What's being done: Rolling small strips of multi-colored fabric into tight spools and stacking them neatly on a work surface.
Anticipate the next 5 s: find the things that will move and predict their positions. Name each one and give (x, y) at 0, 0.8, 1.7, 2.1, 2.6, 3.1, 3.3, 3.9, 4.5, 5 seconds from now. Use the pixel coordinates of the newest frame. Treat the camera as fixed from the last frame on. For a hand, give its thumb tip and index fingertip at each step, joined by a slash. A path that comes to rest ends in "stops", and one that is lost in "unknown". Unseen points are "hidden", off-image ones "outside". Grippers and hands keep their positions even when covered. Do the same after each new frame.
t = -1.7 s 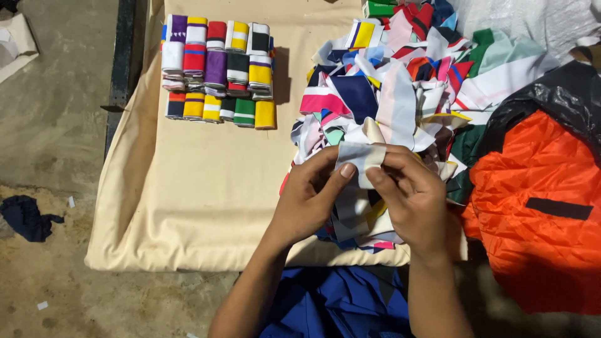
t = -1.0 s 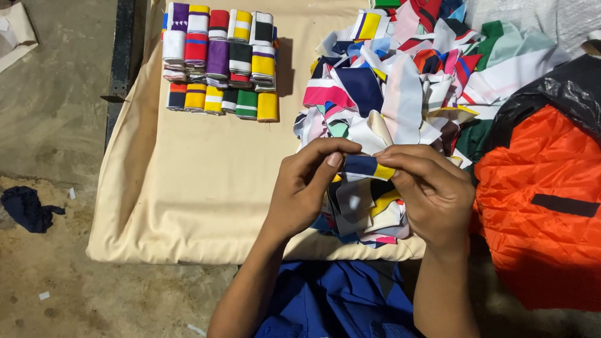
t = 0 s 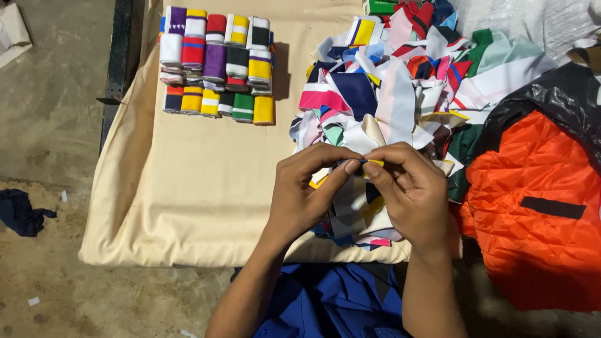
navy and yellow fabric strip: (363, 164) (359, 162) (352, 170) (358, 170) (358, 165) (362, 168) (364, 172) (354, 179) (357, 169) (359, 173)
left hand: (355, 165)/(360, 152) (345, 158)/(353, 149) (344, 164)/(350, 153) (352, 165)/(355, 151) (348, 175)/(350, 163) (345, 175)/(349, 164) (340, 176)/(346, 165) (332, 170)/(344, 155) (348, 176)/(349, 164) (343, 173)/(349, 162)
right hand: (366, 160)/(363, 156) (367, 160)/(364, 157) (366, 156)/(360, 155) (373, 158)/(366, 151) (365, 169)/(361, 156) (368, 176)/(366, 163) (374, 181)/(370, 169) (378, 185)/(358, 175) (373, 171)/(367, 163) (371, 173)/(364, 163)

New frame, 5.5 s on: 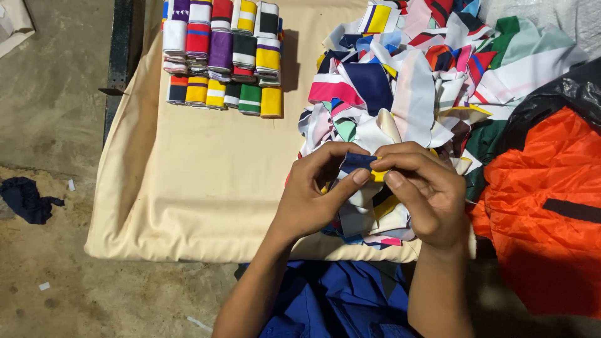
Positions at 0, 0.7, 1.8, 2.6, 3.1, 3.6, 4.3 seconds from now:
navy and yellow fabric strip: (363, 166) (373, 166) (366, 164) (379, 175) (368, 163) (359, 161) (367, 138)
left hand: (363, 176)/(365, 153) (357, 168)/(362, 154) (359, 165)/(361, 150) (369, 180)/(372, 172) (357, 166)/(363, 156) (332, 153)/(355, 146) (357, 142)/(354, 118)
right hand: (391, 174)/(376, 166) (377, 175)/(377, 161) (374, 167)/(375, 156) (388, 176)/(385, 169) (378, 168)/(373, 160) (381, 160)/(373, 151) (380, 147)/(377, 136)

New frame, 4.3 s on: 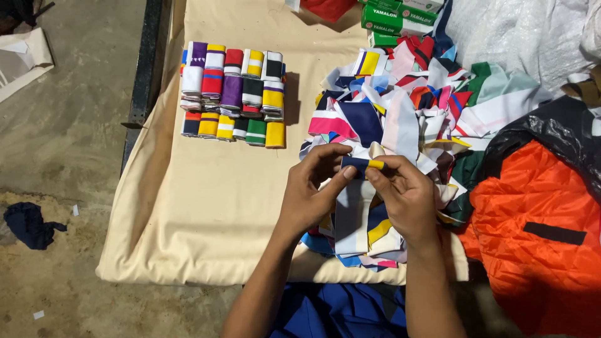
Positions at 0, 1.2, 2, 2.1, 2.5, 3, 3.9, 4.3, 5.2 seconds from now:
navy and yellow fabric strip: (362, 164) (363, 182) (360, 173) (361, 168) (360, 164) (362, 170) (363, 170) (360, 168) (358, 166)
left hand: (353, 168)/(350, 147) (348, 176)/(358, 168) (350, 167)/(353, 159) (354, 174)/(351, 158) (350, 171)/(352, 161) (331, 157)/(352, 145) (356, 173)/(361, 156) (347, 167)/(355, 154) (350, 170)/(356, 157)
right hand: (374, 172)/(372, 162) (381, 184)/(368, 179) (367, 176)/(365, 171) (370, 173)/(366, 167) (371, 172)/(368, 164) (384, 170)/(372, 164) (373, 175)/(369, 164) (383, 170)/(370, 157) (368, 175)/(364, 164)

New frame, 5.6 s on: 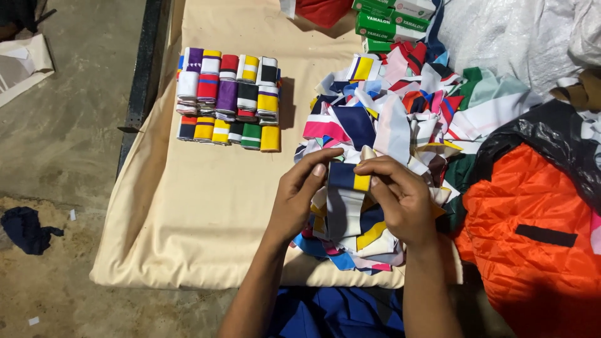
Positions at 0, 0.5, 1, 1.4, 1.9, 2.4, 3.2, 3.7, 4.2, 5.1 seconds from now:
navy and yellow fabric strip: (349, 177) (350, 170) (349, 171) (355, 180) (362, 168) (363, 174) (360, 171) (363, 166) (359, 168) (357, 172)
left hand: (322, 163)/(341, 146) (343, 176)/(339, 155) (338, 173)/(346, 164) (337, 180)/(342, 164) (354, 169)/(352, 142) (355, 169)/(357, 158) (350, 169)/(348, 153) (352, 172)/(355, 157) (348, 169)/(343, 145) (349, 172)/(345, 146)
right hand: (373, 175)/(359, 169) (362, 170)/(357, 167) (357, 179)/(354, 167) (368, 179)/(361, 171) (374, 177)/(370, 151) (367, 183)/(367, 173) (376, 185)/(371, 149) (371, 176)/(366, 163) (382, 184)/(370, 152) (373, 179)/(363, 162)

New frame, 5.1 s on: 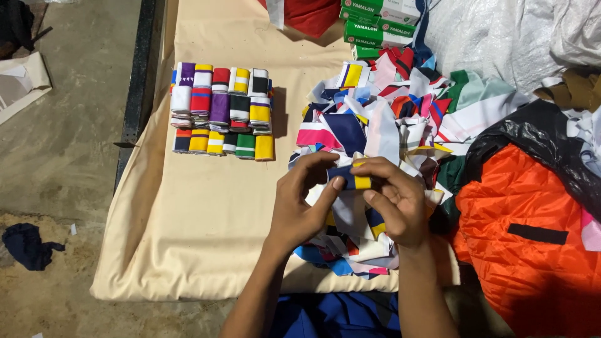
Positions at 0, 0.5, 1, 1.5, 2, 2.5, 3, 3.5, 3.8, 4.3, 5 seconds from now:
navy and yellow fabric strip: (349, 178) (347, 172) (355, 177) (347, 172) (345, 171) (348, 172) (344, 164) (349, 169) (349, 176) (347, 178) (348, 191)
left hand: (341, 179)/(336, 154) (338, 174)/(339, 159) (333, 180)/(336, 161) (342, 178)/(342, 165) (338, 176)/(342, 166) (332, 175)/(337, 157) (335, 171)/(334, 155) (338, 174)/(337, 154) (336, 180)/(326, 151) (354, 191)/(334, 138) (345, 201)/(324, 146)
right hand: (365, 185)/(355, 168) (357, 180)/(352, 168) (367, 180)/(363, 170) (359, 177)/(355, 160) (361, 175)/(356, 164) (366, 176)/(361, 160) (361, 186)/(373, 134) (363, 181)/(363, 164) (370, 180)/(363, 171) (359, 188)/(358, 155) (370, 194)/(362, 186)

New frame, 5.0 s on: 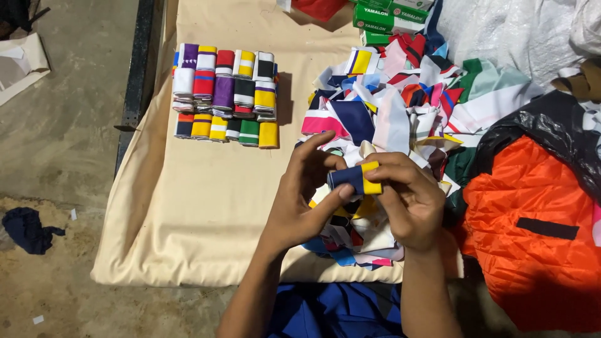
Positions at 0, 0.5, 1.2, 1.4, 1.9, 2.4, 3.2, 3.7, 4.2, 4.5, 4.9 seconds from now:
navy and yellow fabric strip: (355, 179) (349, 167) (345, 167) (344, 161) (354, 165) (328, 151) (264, 132) stops
left hand: (351, 190)/(331, 133) (351, 179)/(333, 127) (340, 173)/(329, 136) (340, 167)/(329, 133) (348, 176)/(345, 150) (327, 162)/(315, 141) (259, 146)/(256, 138) (257, 154)/(260, 133) (263, 156)/(263, 131) (320, 176)/(316, 155) (326, 179)/(325, 162)
right hand: (378, 183)/(369, 175) (357, 178)/(350, 151) (368, 173)/(356, 163) (360, 177)/(364, 143) (371, 171)/(367, 155) (342, 158)/(352, 124) (266, 129)/(273, 124) (271, 127)/(274, 123) (296, 149)/(293, 144) (361, 162)/(364, 152) (373, 156)/(372, 156)

